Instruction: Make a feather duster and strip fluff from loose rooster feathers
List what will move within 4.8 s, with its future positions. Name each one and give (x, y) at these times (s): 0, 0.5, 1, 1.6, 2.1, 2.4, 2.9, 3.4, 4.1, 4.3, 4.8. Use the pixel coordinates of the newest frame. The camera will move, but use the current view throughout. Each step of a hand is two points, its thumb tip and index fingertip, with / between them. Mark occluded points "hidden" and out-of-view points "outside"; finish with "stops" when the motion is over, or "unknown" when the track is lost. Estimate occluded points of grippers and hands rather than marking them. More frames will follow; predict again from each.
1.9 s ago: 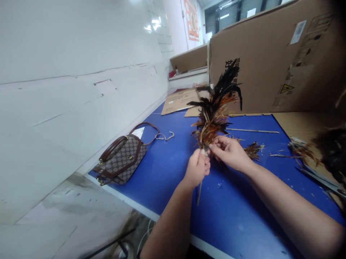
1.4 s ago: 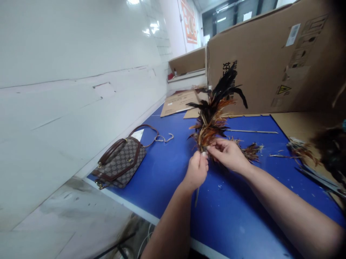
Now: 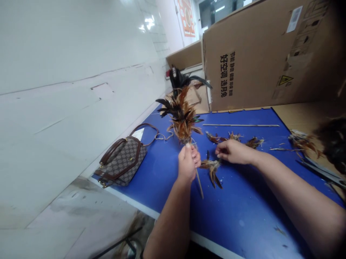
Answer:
rooster feather duster on a stick: (183, 120) (182, 120) (202, 122) (205, 122) (196, 121) (193, 120) (187, 121) (179, 122) (178, 121) (179, 122) (187, 119)
small brown feather tuft: (211, 169) (211, 142) (211, 139) (212, 136) hidden hidden hidden hidden hidden hidden hidden
small brown feather tuft: hidden hidden hidden hidden hidden hidden hidden (224, 143) (221, 143) (219, 144) (214, 167)
left hand: (189, 142)/(193, 149) (188, 142)/(193, 149) (202, 145)/(205, 153) (202, 146)/(207, 153) (196, 147)/(199, 153) (195, 148)/(196, 155) (193, 148)/(192, 154) (185, 144)/(187, 149) (187, 143)/(189, 148) (187, 143)/(190, 149) (192, 143)/(195, 149)
right hand: (220, 157)/(218, 157) (212, 151)/(217, 153) (209, 143)/(212, 147) (208, 141)/(212, 144) (207, 144)/(208, 148) (208, 144)/(210, 150) (208, 145)/(211, 151) (230, 141)/(227, 143) (223, 148)/(223, 147) (217, 152)/(215, 149) (216, 143)/(216, 146)

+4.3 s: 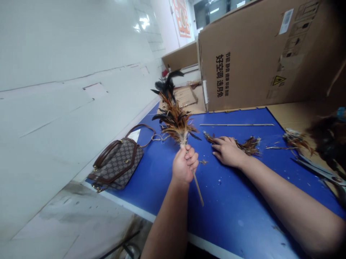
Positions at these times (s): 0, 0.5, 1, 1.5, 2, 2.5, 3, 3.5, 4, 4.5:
rooster feather duster on a stick: (176, 122) (185, 120) (183, 118) (189, 120) (206, 121) (207, 122) (209, 123) (207, 124) (210, 124) (207, 125)
small brown feather tuft: (216, 144) (212, 167) (214, 170) (213, 141) (213, 136) (212, 139) (213, 140) hidden hidden hidden
left hand: (185, 144)/(188, 149) (190, 143)/(194, 149) (190, 143)/(193, 150) (194, 144)/(197, 152) (202, 148)/(206, 157) (203, 149)/(209, 156) (212, 154)/(206, 161) (205, 149)/(207, 157) (206, 149)/(206, 161) (206, 150)/(207, 158)
right hand: (215, 152)/(213, 149) (214, 143)/(214, 146) (218, 164)/(213, 166) (211, 143)/(212, 145) (211, 137)/(212, 136) (209, 140)/(210, 139) (211, 143)/(210, 139) (212, 140)/(217, 140) (212, 141)/(214, 141) (209, 146)/(211, 146)

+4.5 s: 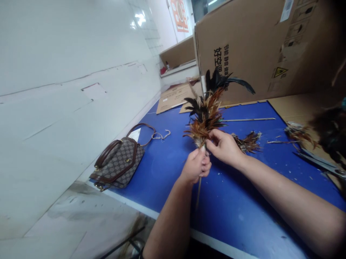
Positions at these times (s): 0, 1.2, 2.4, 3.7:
rooster feather duster on a stick: (205, 121) (193, 121) (209, 124) (207, 110)
small brown feather tuft: hidden (224, 132) (208, 141) hidden
left hand: (205, 146)/(206, 155) (197, 142)/(201, 151) (206, 147)/(209, 156) (206, 151)/(207, 145)
right hand: (207, 142)/(210, 143) (227, 132)/(226, 132) (214, 147)/(210, 152) (196, 148)/(198, 149)

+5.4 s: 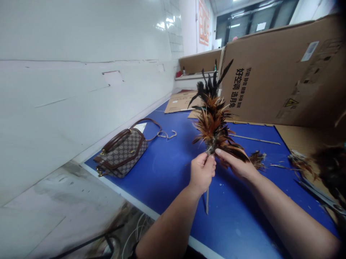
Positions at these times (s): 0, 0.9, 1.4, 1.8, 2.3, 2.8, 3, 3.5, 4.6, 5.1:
rooster feather duster on a stick: (211, 126) (208, 127) (203, 125) (208, 126) (206, 127) (214, 128) (216, 128) (212, 127) (211, 126) (208, 126)
left hand: (216, 153)/(214, 162) (213, 152)/(212, 161) (208, 152)/(210, 160) (212, 153)/(213, 162) (212, 153)/(212, 159) (216, 156)/(218, 159) (219, 159)/(221, 161) (212, 152)/(214, 161) (209, 153)/(213, 161) (207, 151)/(209, 161)
right hand: (218, 151)/(225, 160) (219, 147)/(223, 154) (212, 152)/(214, 153) (213, 150)/(216, 154) (216, 150)/(219, 153) (215, 152)/(219, 155) (216, 152)/(220, 157) (214, 152)/(216, 154) (214, 152)/(216, 154) (209, 153)/(213, 157)

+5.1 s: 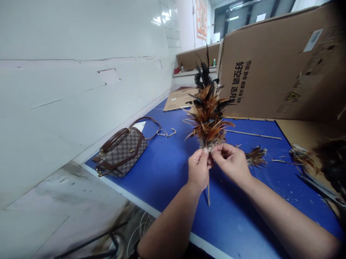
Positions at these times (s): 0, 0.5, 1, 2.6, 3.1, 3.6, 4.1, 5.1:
rooster feather duster on a stick: (208, 122) (210, 123) (210, 121) (226, 120) (223, 121) (243, 130) (218, 125) (291, 147)
left hand: (207, 148)/(210, 158) (209, 149)/(212, 158) (211, 149)/(212, 154) (216, 151)/(216, 155) (215, 152)/(212, 161) (228, 161)/(223, 171) (212, 152)/(209, 161) (233, 170)/(228, 177)
right hand: (209, 150)/(213, 154) (211, 148)/(215, 154) (210, 148)/(213, 155) (213, 147)/(221, 160) (214, 152)/(219, 159) unknown

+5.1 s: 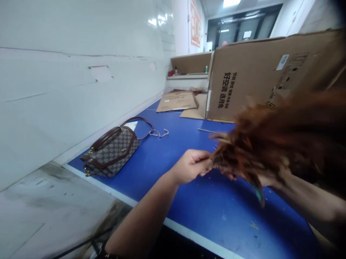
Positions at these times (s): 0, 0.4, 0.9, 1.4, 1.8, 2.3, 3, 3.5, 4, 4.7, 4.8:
rooster feather duster on a stick: (259, 144) (215, 128) (213, 142) (208, 143) (202, 140) (219, 143) (215, 151) (216, 154) stops
left hand: (218, 163)/(214, 170) (212, 154)/(212, 158) (211, 165)/(211, 171) (206, 162)/(205, 170) (202, 161)/(200, 165) (210, 171)/(208, 175) (210, 169)/(206, 165) (208, 172)/(207, 171) (206, 178)/(208, 171) stops

